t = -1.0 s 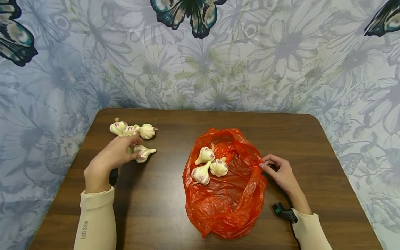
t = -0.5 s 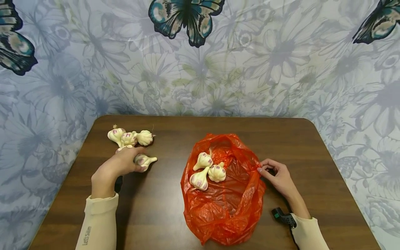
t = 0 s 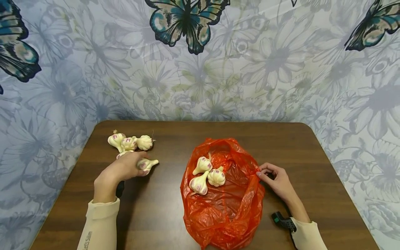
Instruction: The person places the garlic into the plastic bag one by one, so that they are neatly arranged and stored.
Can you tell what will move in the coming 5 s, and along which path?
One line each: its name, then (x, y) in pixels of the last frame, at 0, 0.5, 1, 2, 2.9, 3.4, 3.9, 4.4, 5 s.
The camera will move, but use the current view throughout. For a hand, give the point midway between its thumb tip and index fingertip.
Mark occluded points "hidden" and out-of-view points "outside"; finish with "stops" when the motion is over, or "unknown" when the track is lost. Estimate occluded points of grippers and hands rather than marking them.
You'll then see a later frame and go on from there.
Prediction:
garlic bulb with long stem: (146, 165) (149, 160) (152, 159) (155, 159) (168, 157) (178, 158) (195, 158) (206, 164) (216, 173)
left hand: (147, 168) (151, 163) (154, 161) (156, 161) (169, 159) (179, 159) (195, 160) (208, 166) (217, 177)

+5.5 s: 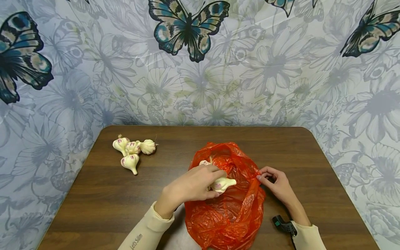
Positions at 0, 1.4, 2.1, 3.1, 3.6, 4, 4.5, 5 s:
garlic bulb with long stem: (222, 184) (234, 198) (229, 199) (224, 203) stops
left hand: (223, 188) (235, 201) (228, 204) (226, 198) (226, 189) (214, 179) (200, 168) (188, 160)

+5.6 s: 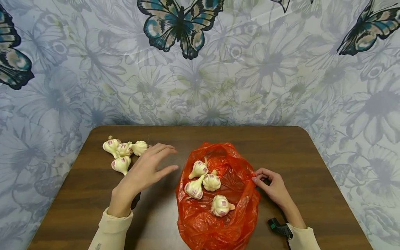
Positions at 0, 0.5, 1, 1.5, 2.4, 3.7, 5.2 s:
purple-streaked garlic bulb: (121, 165) (121, 165) (121, 165) (121, 165) (121, 175) (130, 161) (155, 154)
left hand: (177, 161) (162, 154) (134, 152) (123, 156) (126, 171) (134, 152) (158, 150)

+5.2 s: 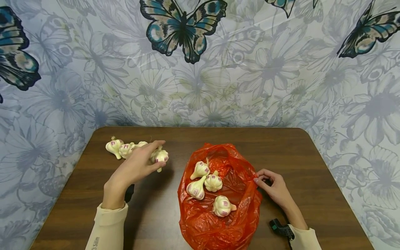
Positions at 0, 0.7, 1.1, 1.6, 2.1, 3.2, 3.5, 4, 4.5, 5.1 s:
purple-streaked garlic bulb: (160, 158) (178, 153) (191, 154) (209, 164) (223, 176) (232, 194) (227, 193) stops
left hand: (163, 154) (183, 150) (197, 151) (215, 162) (228, 176) (233, 194) (228, 188) (226, 184) (218, 179) (205, 164)

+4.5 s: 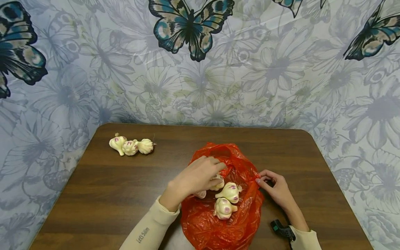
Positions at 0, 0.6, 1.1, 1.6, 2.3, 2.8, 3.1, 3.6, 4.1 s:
left hand: (223, 178) (209, 163) (194, 160) (180, 156) (148, 148) (138, 145) (142, 145) (143, 147) (147, 147)

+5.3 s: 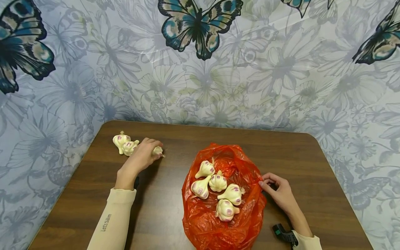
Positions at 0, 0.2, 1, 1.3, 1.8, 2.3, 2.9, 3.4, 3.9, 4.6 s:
round white garlic bulb: (157, 151) (157, 152) (157, 149) (162, 148) (177, 147) (192, 145) (211, 149) (226, 161) (231, 169) (231, 172)
left hand: (160, 152) (160, 153) (162, 149) (167, 148) (182, 147) (197, 146) (217, 150) (232, 162) (236, 171) (236, 174)

